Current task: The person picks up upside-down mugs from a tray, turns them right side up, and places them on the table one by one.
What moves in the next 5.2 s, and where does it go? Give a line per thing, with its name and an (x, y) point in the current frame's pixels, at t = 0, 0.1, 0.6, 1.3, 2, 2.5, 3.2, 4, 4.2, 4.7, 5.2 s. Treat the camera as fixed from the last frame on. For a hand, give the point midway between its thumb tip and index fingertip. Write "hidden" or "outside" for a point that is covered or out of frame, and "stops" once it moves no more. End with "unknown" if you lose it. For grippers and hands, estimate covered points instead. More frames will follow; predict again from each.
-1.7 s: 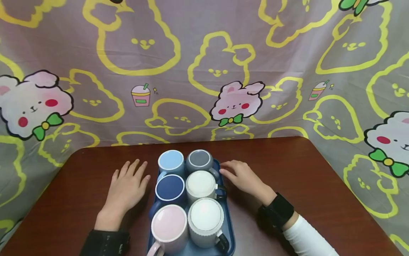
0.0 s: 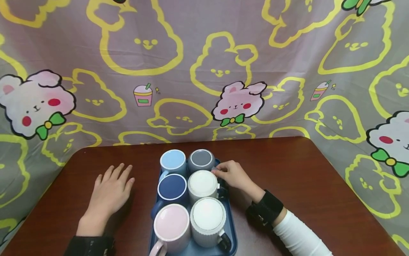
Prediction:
gray mug with white interior: (202, 161) (202, 161) (203, 158) (210, 144) (210, 131) (212, 124) (216, 117) (212, 116) stops
right hand: (204, 172) (205, 172) (206, 168) (213, 151) (213, 141) (215, 135) (218, 129) (213, 131) stops

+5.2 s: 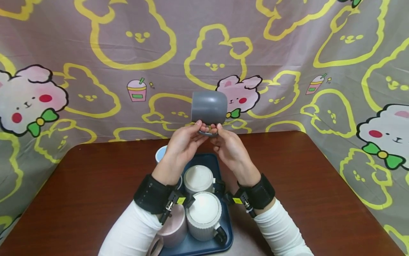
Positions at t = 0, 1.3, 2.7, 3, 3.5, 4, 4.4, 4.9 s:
gray mug with white interior: (209, 109) (172, 99) (148, 125) (148, 131) (147, 136) (147, 139) stops
left hand: (193, 122) (160, 113) (139, 133) (138, 138) (139, 143) stops
right hand: (205, 128) (212, 134) (225, 141) (229, 145) (233, 151) (238, 152) (241, 153) unknown

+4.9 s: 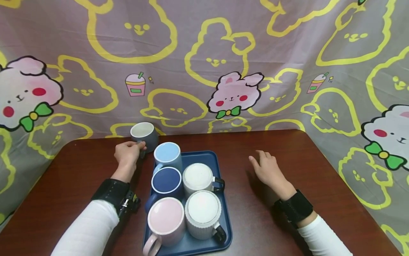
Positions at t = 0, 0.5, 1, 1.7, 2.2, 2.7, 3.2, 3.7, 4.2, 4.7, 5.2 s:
light blue mug: (168, 156) (168, 156) (168, 156) (168, 156) (168, 156) (167, 156) (167, 156) (166, 153) (165, 142) (168, 132) (176, 121)
left hand: (138, 143) (130, 141) (142, 150) (152, 166) (154, 169) (152, 169) (150, 168) (149, 163) (150, 151) (153, 142) (161, 134)

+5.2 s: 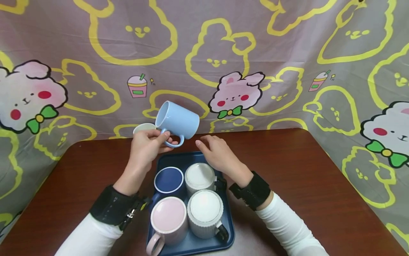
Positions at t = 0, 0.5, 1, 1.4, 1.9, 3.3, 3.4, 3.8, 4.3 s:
light blue mug: (178, 121) (184, 115) (191, 106) (195, 103) (198, 103) (195, 105) (194, 105) (190, 107) (185, 107)
left hand: (163, 134) (169, 129) (175, 121) (179, 118) (182, 118) (179, 122) (180, 122) (176, 125) (144, 136)
right hand: (190, 141) (186, 138) (184, 132) (187, 125) (191, 121) (190, 119) (190, 119) (189, 119) (183, 116)

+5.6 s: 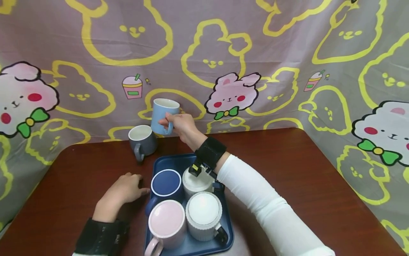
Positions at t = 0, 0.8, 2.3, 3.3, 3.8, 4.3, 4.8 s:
light blue mug: (165, 116) (163, 121) (166, 134) (167, 136) stops
right hand: (157, 117) (152, 122) (154, 134) (155, 142) (154, 138) (153, 142) (153, 143)

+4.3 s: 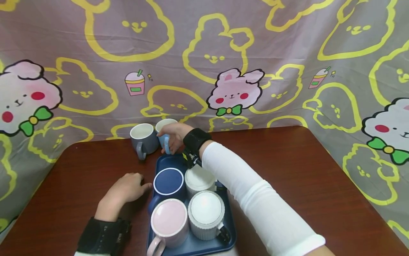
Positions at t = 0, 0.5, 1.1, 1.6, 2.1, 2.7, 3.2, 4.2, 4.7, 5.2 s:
left hand: (142, 182) (141, 182) (143, 170) (144, 161) (151, 156) (158, 152) (164, 149) (176, 146) (179, 146) (184, 146)
right hand: (155, 139) (155, 139) (159, 133) (178, 135) (194, 140) (207, 154) (210, 162) (206, 181) stops

